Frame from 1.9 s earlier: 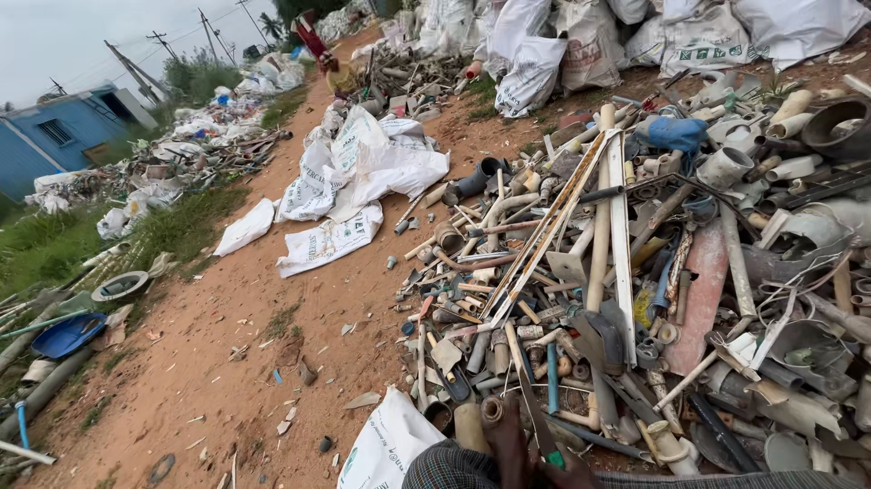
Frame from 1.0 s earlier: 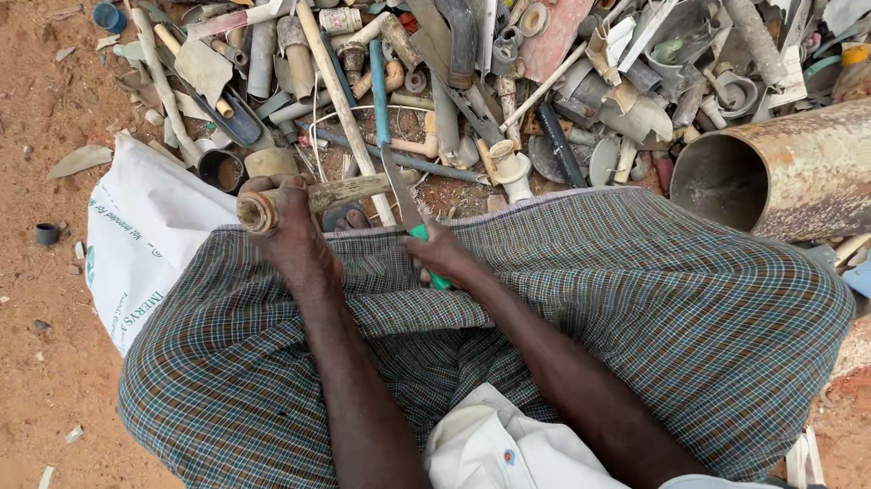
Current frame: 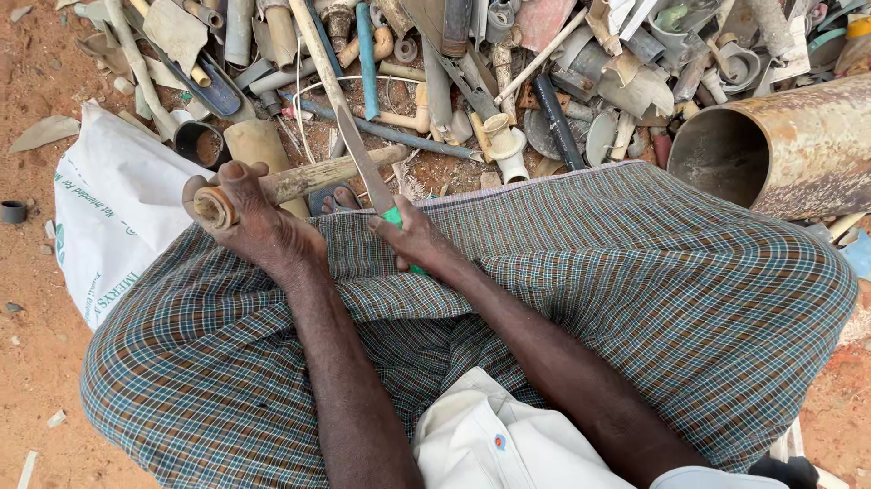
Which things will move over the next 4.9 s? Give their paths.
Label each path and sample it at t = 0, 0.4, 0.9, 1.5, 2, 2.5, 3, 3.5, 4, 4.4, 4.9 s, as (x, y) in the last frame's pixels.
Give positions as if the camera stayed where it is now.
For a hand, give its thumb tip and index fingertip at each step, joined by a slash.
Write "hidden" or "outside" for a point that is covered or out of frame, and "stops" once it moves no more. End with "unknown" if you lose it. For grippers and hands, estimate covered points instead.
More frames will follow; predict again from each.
dirty beige plastic pipe: (291, 182) (303, 183) (320, 207) (303, 208) (304, 204) (314, 207) (303, 209) (305, 208) (298, 207) (302, 208) (309, 201)
green-handled knife: (382, 200) (398, 188) (391, 186) (367, 188) (370, 189) (392, 192) (396, 190) (382, 188) (350, 197) (349, 206) (362, 197)
left hand: (235, 176)/(208, 178) (266, 174)/(248, 184) (302, 203)/(279, 211) (289, 214)/(264, 222) (302, 214)/(269, 219) (298, 213)/(270, 212) (287, 215)/(253, 219) (295, 214)/(253, 213) (286, 216)/(242, 214) (282, 207)/(251, 216) (301, 211)/(259, 207)
right hand: (372, 225)/(392, 211) (381, 198)/(392, 193) (373, 199)/(386, 194) (357, 214)/(372, 199) (360, 219)/(374, 202) (375, 213)/(392, 196) (378, 205)/(396, 191) (369, 213)/(386, 192) (356, 228)/(369, 202) (354, 237)/(367, 211) (362, 231)/(374, 210)

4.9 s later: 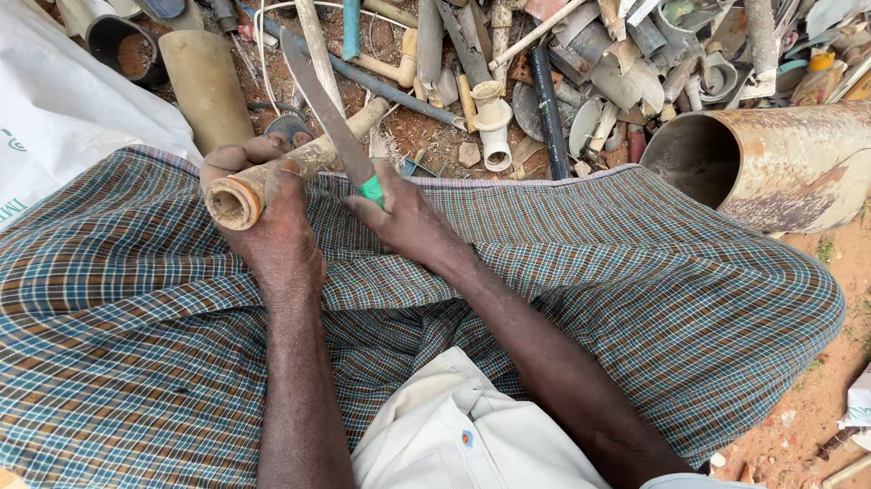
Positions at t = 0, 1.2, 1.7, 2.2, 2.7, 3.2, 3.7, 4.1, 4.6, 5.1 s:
dirty beige plastic pipe: (303, 159) (299, 161) (301, 161) (284, 160) (283, 160) (290, 148) (286, 143) (305, 140) stops
green-handled knife: (357, 163) (336, 171) (338, 165) (325, 175) (333, 171) (351, 162) (357, 158) (388, 158) (381, 152) (374, 150)
left hand: (292, 170)/(241, 157) (291, 168)/(251, 157) (299, 171)/(256, 156) (249, 153)/(217, 158) (240, 148)/(222, 154) (266, 143)/(234, 142) (265, 143)/(231, 135) (294, 152)/(239, 127) (295, 138)/(238, 127) (290, 137)/(252, 131)
right hand: (352, 203)/(366, 180) (338, 212)/(355, 173) (342, 211)/(360, 165) (331, 216)/(350, 176) (328, 206)/(346, 176) (344, 198)/(358, 176) (344, 192)/(364, 173) (363, 178)/(379, 165) (356, 173)/(374, 159) (348, 172)/(366, 148)

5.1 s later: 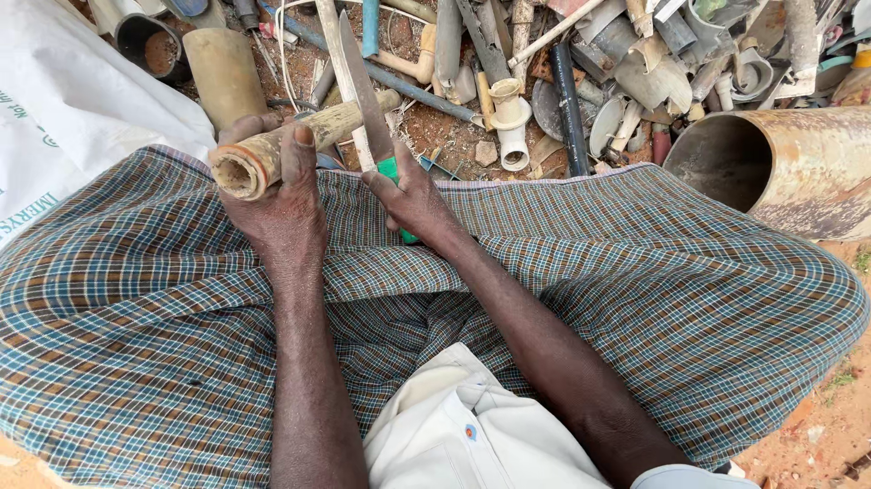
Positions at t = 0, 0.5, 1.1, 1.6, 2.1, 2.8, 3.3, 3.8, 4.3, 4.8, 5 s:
dirty beige plastic pipe: (308, 136) (310, 140) (305, 139) (276, 105) (244, 89) hidden hidden (245, 53) (228, 53) (231, 77) (217, 88)
green-handled knife: (381, 145) (389, 157) (385, 157) (382, 154) (375, 149) (359, 150) (383, 154) (387, 154) (378, 155) (365, 159) (384, 155)
left hand: (298, 132)/(260, 126) (301, 135)/(271, 127) (294, 136)/(262, 124) (271, 92)/(226, 84) (232, 64)/(207, 54) unknown
right hand: (355, 168)/(374, 144) (368, 179)/(385, 162) (371, 186)/(387, 160) (373, 183)/(391, 156) (367, 177)/(379, 158) (353, 173)/(365, 142) (371, 179)/(391, 154) (375, 181)/(387, 160) (372, 180)/(386, 153) (363, 186)/(375, 151) (377, 178)/(390, 152)

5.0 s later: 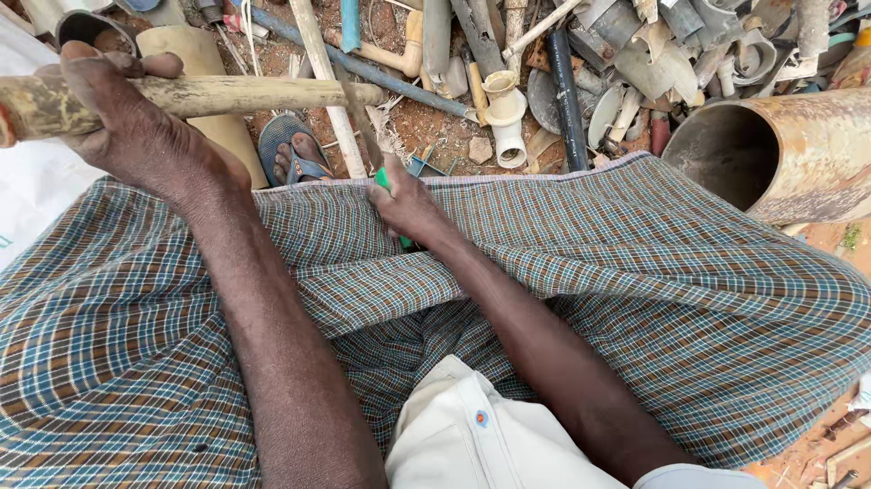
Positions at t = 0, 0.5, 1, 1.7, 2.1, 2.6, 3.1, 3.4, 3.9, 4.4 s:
dirty beige plastic pipe: (180, 96) (187, 82) (194, 87) (211, 80) (219, 79) (218, 67) (246, 53) (248, 45) (221, 46) (206, 41)
green-handled knife: (374, 158) (394, 151) (385, 152) (398, 148) (402, 149) (401, 149) (399, 156) (393, 154) (390, 153) (381, 152)
left hand: (104, 62)/(108, 44) (109, 68)/(83, 51) (118, 63)/(100, 50) (128, 33)/(131, 29) (137, 30)/(149, 39) (154, 28)/(145, 24) (223, 54)/(143, 16) (216, 29)/(165, 1) (183, 34)/(81, 19) (174, 38)/(75, 25)
right hand: (367, 184)/(380, 153) (382, 177)/(395, 153) (377, 182)/(390, 157) (389, 176)/(397, 153) (392, 172)/(403, 150) (389, 174)/(403, 155) (395, 182)/(415, 159) (390, 184)/(397, 162) (382, 183)/(393, 157) (377, 184)/(389, 149)

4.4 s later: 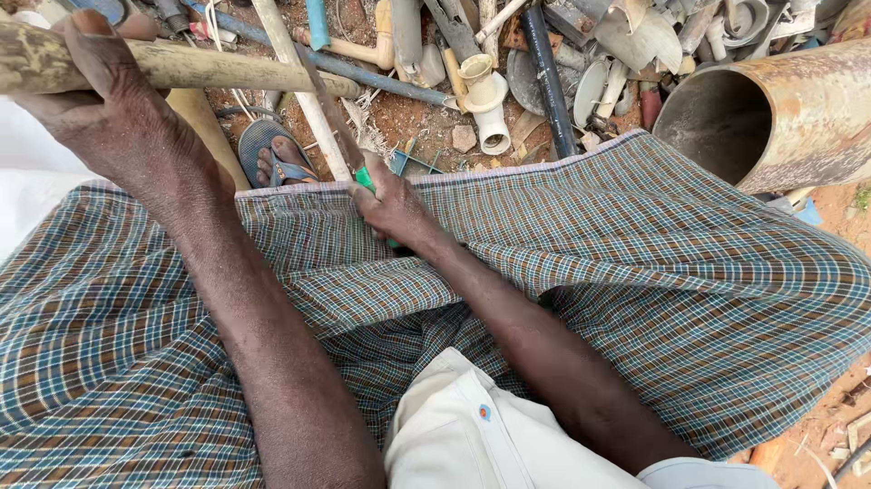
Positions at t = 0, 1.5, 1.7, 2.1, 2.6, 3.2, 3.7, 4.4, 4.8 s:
dirty beige plastic pipe: (152, 65) (160, 83) (166, 73) (162, 89) (151, 81) (176, 62) (167, 70) (161, 88) (147, 98)
green-handled knife: (354, 158) (346, 163) (383, 156) (379, 170) (379, 162) (387, 153) (386, 158) (382, 161) (379, 156)
left hand: (116, 67)/(16, 63) (107, 69)/(41, 62) (118, 66)/(26, 71) (115, 62)/(35, 59) (111, 61)/(39, 53) (160, 71)/(44, 58) (144, 65)/(32, 62) (135, 89)/(34, 98) (94, 102)/(29, 114)
right hand: (353, 191)/(363, 154) (351, 192)/(361, 162) (377, 183)/(389, 163) (371, 188)/(378, 163) (368, 184)/(382, 158) (377, 179)/(386, 158) (371, 184)/(383, 160) (377, 190)/(387, 169) (379, 186)/(388, 162)

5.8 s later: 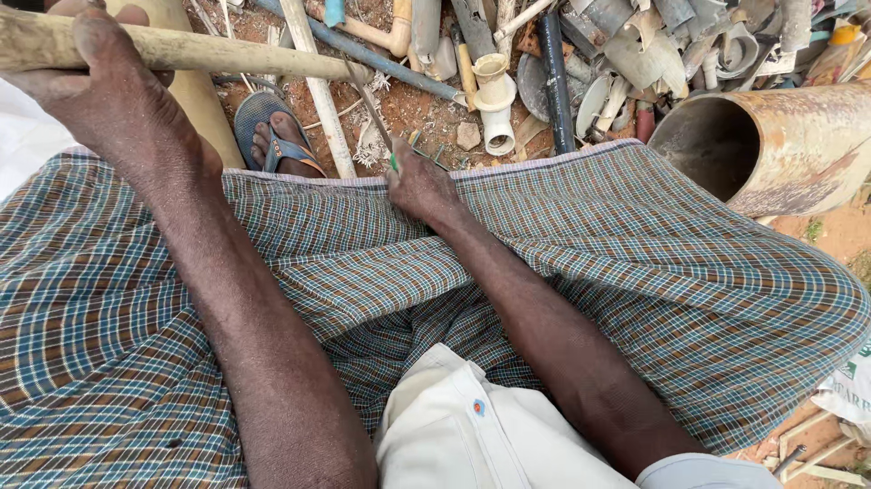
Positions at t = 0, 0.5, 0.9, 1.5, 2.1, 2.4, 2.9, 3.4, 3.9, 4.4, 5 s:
dirty beige plastic pipe: (163, 49) (171, 55) (162, 65) (179, 43) (191, 34) (232, 83) (200, 73) (182, 51) (179, 58) (184, 64) (178, 76)
green-handled knife: (388, 144) (391, 142) (388, 148) (397, 143) (392, 156) (399, 157) (384, 157) (378, 153) (373, 153) (377, 156) (387, 153)
left hand: (105, 53)/(33, 45) (119, 47)/(30, 42) (124, 43)/(38, 38) (134, 38)/(65, 31) (178, 35)/(68, 31) (236, 34)/(183, 26) (212, 27)/(198, 39) (161, 35)/(105, 19) (161, 47)/(61, 26) (149, 39)/(79, 23) (149, 60)/(82, 50)

